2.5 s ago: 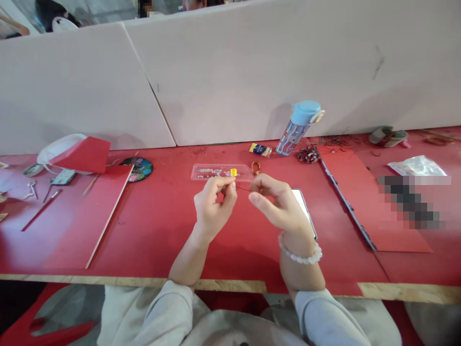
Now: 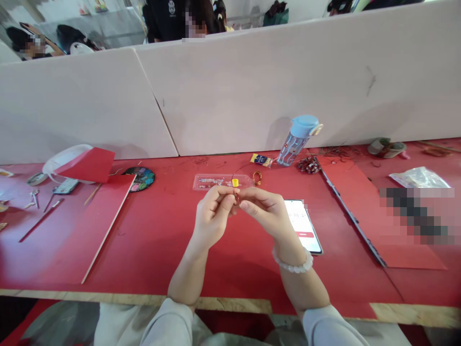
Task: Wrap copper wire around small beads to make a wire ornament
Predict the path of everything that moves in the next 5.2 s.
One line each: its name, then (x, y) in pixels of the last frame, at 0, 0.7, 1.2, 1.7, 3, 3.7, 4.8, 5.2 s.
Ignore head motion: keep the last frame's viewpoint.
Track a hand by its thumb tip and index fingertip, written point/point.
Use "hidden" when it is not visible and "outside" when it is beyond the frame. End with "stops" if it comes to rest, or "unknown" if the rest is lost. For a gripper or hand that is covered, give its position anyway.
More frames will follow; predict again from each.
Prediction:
thin red copper wire: (236, 197) (242, 196) (241, 202) (249, 201) (242, 203) stops
left hand: (235, 195)/(237, 196) (243, 196)/(243, 197) (235, 198)/(242, 200) (245, 202)/(248, 205) (240, 205)/(242, 215) (239, 204)/(238, 217) (235, 201)/(238, 213) (234, 204)/(238, 214)
right hand: (238, 203)/(232, 199) (244, 203)/(243, 213) (247, 199)/(243, 212) (253, 198)/(251, 210) (246, 209)/(248, 213) (242, 207)/(242, 207) (250, 199)/(242, 205) (252, 203)/(243, 203)

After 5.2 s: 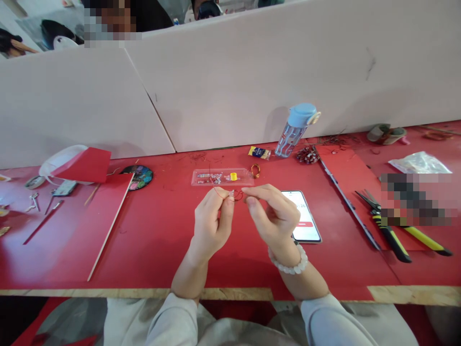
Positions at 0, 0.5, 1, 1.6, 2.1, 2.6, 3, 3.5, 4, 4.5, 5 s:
thin red copper wire: (238, 195) (235, 193) (238, 196) (238, 194) (244, 199) (241, 199) (237, 196) (235, 194) (248, 200) (251, 199) (244, 198)
left hand: (230, 198)/(234, 208) (225, 197)/(231, 206) (233, 196)/(233, 210) (238, 195)/(237, 199) (244, 206)/(245, 210) (239, 206)/(236, 199) (233, 197)/(242, 192) (232, 196)/(243, 195) (238, 198)/(242, 195) (241, 205)/(245, 206) (238, 204)/(242, 204)
right hand: (249, 196)/(239, 196) (244, 200)/(235, 197) (242, 196)/(240, 202) (244, 194)/(248, 207) (250, 198)/(252, 207) (247, 203)/(253, 213) (243, 202)/(246, 209) (242, 204)/(235, 205) (271, 194)/(262, 203) (276, 177)/(273, 188) (253, 195)/(250, 196)

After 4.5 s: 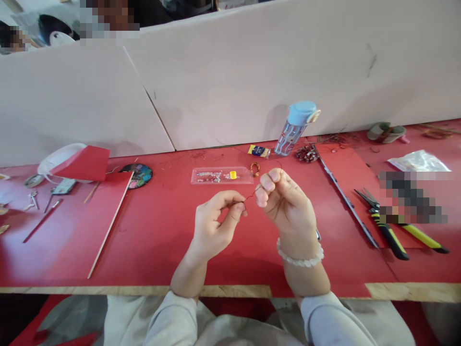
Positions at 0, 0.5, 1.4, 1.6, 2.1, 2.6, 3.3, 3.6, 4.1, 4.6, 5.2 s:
thin red copper wire: (249, 197) (242, 197) (246, 196) (249, 202) (249, 195) (230, 199) (230, 198) (230, 198) (228, 207) (220, 202) (225, 197)
left hand: (239, 203)/(243, 204) (236, 202)/(241, 202) (245, 199)/(238, 206) (247, 204)/(239, 211) (238, 204)/(230, 209) (218, 202)/(218, 209) (219, 201)/(221, 208) (218, 199)/(219, 208) (213, 208)/(217, 212) (204, 200)/(206, 207) (215, 196)/(215, 201)
right hand: (274, 175)/(272, 186) (252, 193)/(249, 194) (256, 187)/(251, 191) (262, 192)/(255, 198) (269, 196)/(271, 189) (245, 196)/(235, 201) (243, 196)/(230, 194) (243, 198)/(231, 194) (234, 205)/(237, 213) (234, 202)/(226, 201) (237, 198)/(231, 200)

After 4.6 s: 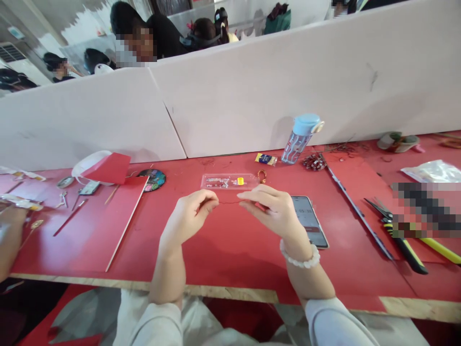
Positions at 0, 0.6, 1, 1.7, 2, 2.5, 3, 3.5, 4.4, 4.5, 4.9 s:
thin red copper wire: (228, 202) (233, 198) (247, 199) (253, 197) (252, 199) (244, 193) (238, 197) (238, 198) (246, 193) (248, 190) (251, 186)
left hand: (215, 200)/(216, 206) (224, 196)/(224, 201) (230, 197)/(230, 203) (231, 197)/(233, 202) (235, 197)/(236, 201) (233, 193)/(234, 196) (225, 193)/(227, 200) (225, 193)/(226, 199) (237, 196)/(239, 195) (240, 196)/(243, 195) (244, 191)/(249, 189)
right hand: (242, 202)/(235, 201) (245, 199)/(238, 200) (258, 199)/(260, 209) (274, 192)/(269, 194) (263, 198)/(257, 199) (258, 193)/(250, 197) (251, 198)/(248, 209) (256, 200)/(249, 204) (250, 192)/(247, 196) (252, 189)/(248, 199) (253, 185)/(250, 192)

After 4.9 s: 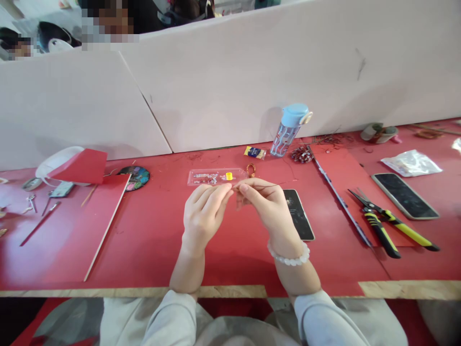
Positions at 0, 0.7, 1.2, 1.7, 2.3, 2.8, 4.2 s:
thin red copper wire: (236, 185) (230, 185) (226, 192) (226, 193) (239, 205) (242, 193) (237, 189)
left hand: (229, 191)/(233, 189) (223, 191)/(232, 192) (223, 191)/(221, 197) (226, 193)/(222, 198) (238, 211)/(232, 214) (235, 198)/(238, 202) (230, 195)/(228, 200)
right hand: (237, 185)/(235, 191) (231, 181)/(236, 198) (229, 191)/(232, 207) (229, 197)/(229, 197) (242, 207)/(243, 214) (242, 192)/(240, 193) (249, 173)/(248, 179)

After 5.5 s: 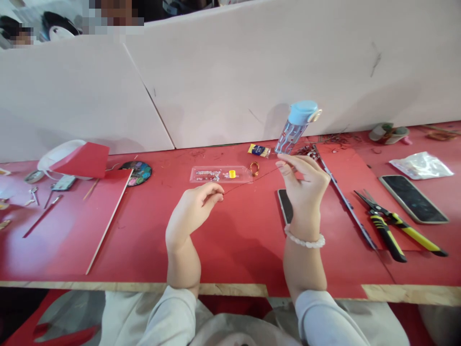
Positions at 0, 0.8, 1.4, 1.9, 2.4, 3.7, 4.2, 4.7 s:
thin red copper wire: (251, 180) (256, 190) (224, 184) (235, 181) (240, 179) (244, 164) (249, 167) (241, 179)
left hand: (220, 196)/(222, 199) (241, 202)/(239, 208) (205, 194)/(210, 193) (217, 186)/(219, 186) (226, 188)/(232, 191) (241, 184)/(236, 183) (237, 189)/(235, 189) (242, 191)/(237, 189)
right hand: (277, 161)/(273, 160) (295, 156)/(304, 175) (241, 179)/(237, 182) (249, 171)/(245, 161) (245, 170)/(246, 162) (236, 183)/(241, 187) (264, 169)/(254, 172) (245, 181)/(265, 147)

